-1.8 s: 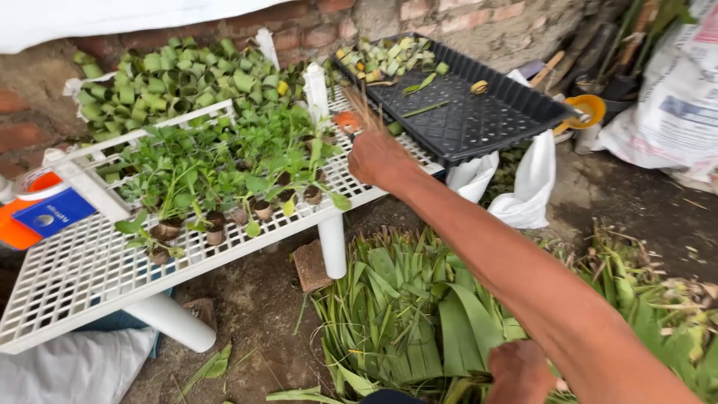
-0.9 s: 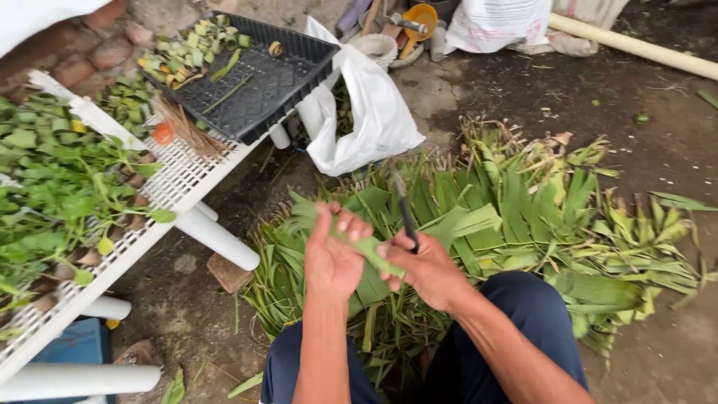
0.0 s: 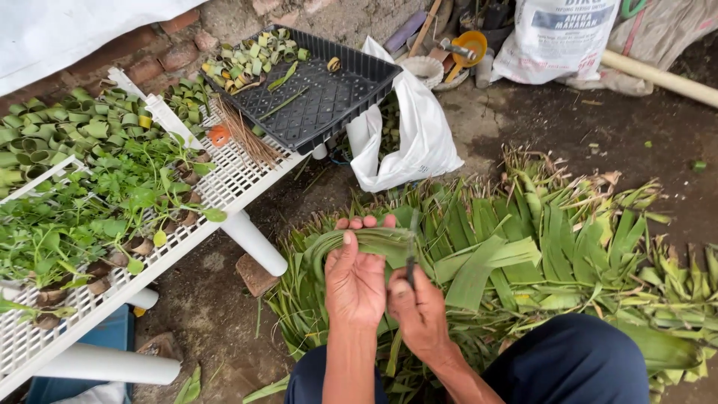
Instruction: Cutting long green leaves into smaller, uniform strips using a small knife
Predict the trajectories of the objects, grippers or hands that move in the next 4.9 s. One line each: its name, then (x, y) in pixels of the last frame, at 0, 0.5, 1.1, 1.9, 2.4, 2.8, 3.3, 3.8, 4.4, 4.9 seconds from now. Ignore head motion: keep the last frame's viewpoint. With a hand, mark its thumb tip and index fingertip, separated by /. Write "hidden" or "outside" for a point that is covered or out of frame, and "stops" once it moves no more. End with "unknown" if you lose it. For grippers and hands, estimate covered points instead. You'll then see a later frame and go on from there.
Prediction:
small black-handled knife: (412, 256) (491, 249) (492, 236) (462, 281) (453, 268) (499, 281) (433, 257) (452, 272) (452, 260) (444, 245)
bundle of green leaf strips: (359, 238) (353, 246) (369, 248) (378, 252) (370, 249) (368, 250) (364, 249) (365, 252) (375, 251) (372, 253)
left hand: (349, 235)/(347, 224) (354, 242)/(348, 230) (388, 249)/(381, 230) (398, 253)/(392, 239) (399, 255)/(393, 239) (385, 248)/(382, 239) (364, 243)/(364, 231) (368, 246)/(364, 233) (377, 246)/(377, 230) (380, 254)/(380, 229)
right hand: (397, 287)/(389, 295) (442, 265)/(458, 288) (445, 272)/(485, 282) (441, 300)/(466, 292) (443, 285)/(456, 287) (461, 275)/(485, 293) (430, 294)/(416, 309) (452, 300)/(434, 303) (415, 291)/(442, 260) (437, 280)/(424, 260)

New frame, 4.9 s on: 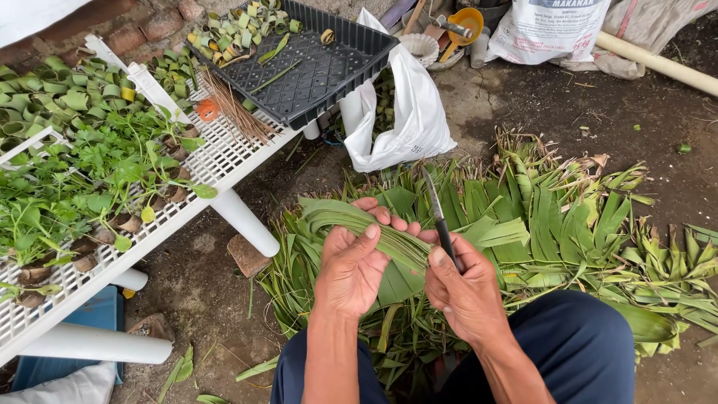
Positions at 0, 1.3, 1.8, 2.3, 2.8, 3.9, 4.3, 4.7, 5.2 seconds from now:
small black-handled knife: (440, 220) (456, 219) (448, 226) (453, 217) (449, 212) (461, 212) (460, 213) (445, 213) (449, 226)
bundle of green leaf strips: (368, 228) (384, 234) (382, 231) (377, 230) (374, 227) (376, 231) (382, 233) (370, 231) (370, 230)
left hand: (377, 227)/(377, 204) (378, 226)/(386, 220) (383, 226)/(388, 217) (392, 229)/(390, 215) (392, 229)/(386, 210) (394, 226)/(390, 212) (382, 225)/(385, 220) (380, 221)/(372, 210) (401, 231)/(389, 217)
right hand: (433, 253)/(420, 235) (418, 257)/(423, 249) (422, 261)/(418, 239) (433, 249)/(428, 243) (430, 249)/(428, 242) (423, 256)/(437, 245) (416, 251)/(432, 241) (417, 251)/(425, 236) (438, 244)/(432, 235)

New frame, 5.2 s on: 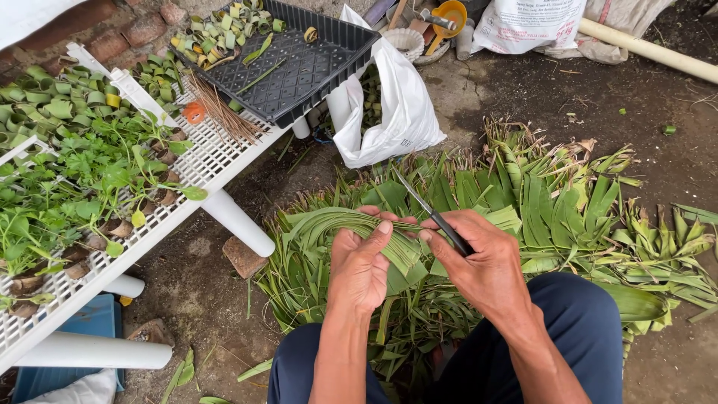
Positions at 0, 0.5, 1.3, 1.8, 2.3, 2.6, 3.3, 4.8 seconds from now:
small black-handled knife: (434, 215) (425, 237) (415, 239) (411, 227) (437, 215) (483, 239) (426, 258) (453, 243)
left hand: (390, 224)/(377, 211) (392, 228)/(377, 225) (393, 225)/(376, 226) (396, 231)/(374, 233) (382, 218)/(372, 219) (359, 213)/(361, 209) (363, 218)/(366, 211) (361, 221)/(365, 207)
right hand: (425, 234)/(418, 225) (430, 245)/(427, 240) (422, 247)/(416, 237) (412, 242)/(409, 226) (420, 245)/(424, 227) (480, 257)/(462, 263) (399, 264)/(413, 252) (445, 267)/(425, 255)

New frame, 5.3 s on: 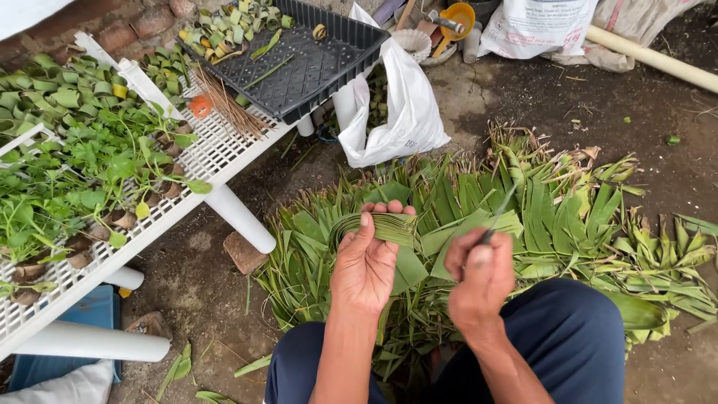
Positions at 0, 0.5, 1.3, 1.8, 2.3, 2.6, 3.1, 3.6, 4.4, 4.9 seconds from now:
small black-handled knife: (491, 227) (453, 214) (440, 227) (451, 236) (414, 232) (464, 261) (412, 239) (426, 240) (453, 233) (418, 273)
bundle of green leaf strips: (374, 224) (370, 223) (369, 217) (374, 222) (371, 222) (374, 223) (373, 223) (377, 224) (375, 226) (355, 237)
left hand: (368, 219)/(373, 207) (378, 218)/(384, 206) (407, 236)/(404, 202) (379, 221)/(379, 202) (376, 222)/(379, 201) (374, 223)/(377, 206) (379, 224)/(380, 203) (382, 226)/(383, 205) (399, 244)/(408, 213) (365, 218)/(373, 229)
right hand: (487, 250)/(461, 242) (461, 231)/(424, 240) (432, 249)/(429, 252) (454, 251)/(428, 256) (416, 259)/(407, 262) (449, 283)/(441, 266) (416, 265)/(412, 260) (425, 266)/(417, 263) (431, 262)/(434, 271) (397, 292)/(398, 301)

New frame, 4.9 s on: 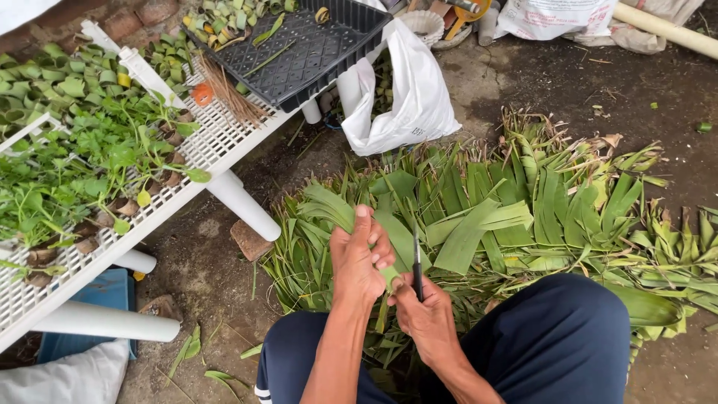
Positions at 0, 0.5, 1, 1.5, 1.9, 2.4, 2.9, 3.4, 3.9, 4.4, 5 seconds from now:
small black-handled knife: (417, 264) (453, 228) (485, 218) (446, 238) (433, 252) (434, 277) (441, 284) (468, 238) (440, 206) (463, 265) (445, 183)
bundle of green leaf strips: (353, 227) (426, 230) (448, 238) (383, 245) (373, 232) (365, 232) (373, 242) (389, 231) (412, 224) (412, 240) (418, 153)
left hand: (363, 208)/(372, 219) (437, 277)/(436, 283) (426, 271)/(428, 260) (380, 228)/(390, 228) (365, 215)/(381, 214) (358, 212)/(374, 213) (363, 216)/(382, 219) (388, 224)/(406, 230) (419, 251)/(426, 259) (420, 242)/(434, 254) (407, 178)/(423, 182)
right hand: (396, 282)/(397, 292) (418, 246)/(440, 242) (450, 214)/(470, 216) (431, 254)/(427, 272) (401, 279)/(400, 276) (392, 301)/(398, 266) (393, 299)/(399, 291) (434, 253)/(423, 253) (423, 227)/(434, 217) (461, 250)/(433, 244) (442, 176)/(418, 161)

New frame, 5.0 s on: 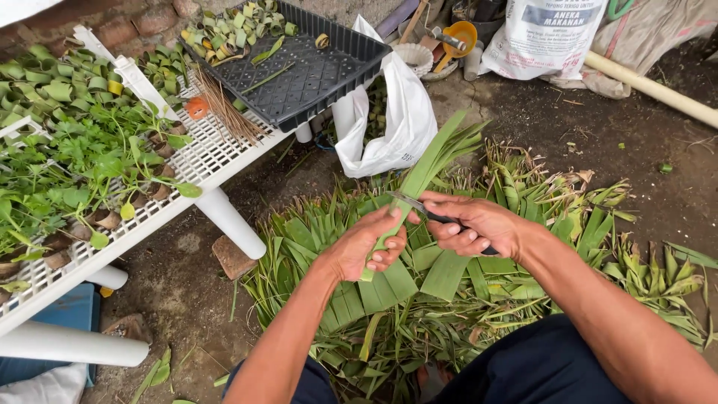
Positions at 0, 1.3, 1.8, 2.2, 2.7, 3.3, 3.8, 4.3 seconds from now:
small black-handled knife: (438, 217) (427, 211) (425, 212) (423, 215) (422, 212) (421, 209) (412, 205) (408, 211)
left hand: (401, 210)/(416, 213) (395, 205)/(411, 214) (395, 213)/(409, 214) (394, 212)/(408, 217) (393, 211)/(405, 217) (392, 208)/(404, 217) (360, 187)/(404, 223) (350, 189)/(403, 228)
right hand: (435, 209)/(412, 193) (425, 204)/(406, 187) (425, 207)/(405, 190) (425, 209)/(406, 192) (422, 209)/(405, 191) (422, 208)/(405, 190) (421, 211)/(401, 196) (420, 216)/(400, 197)

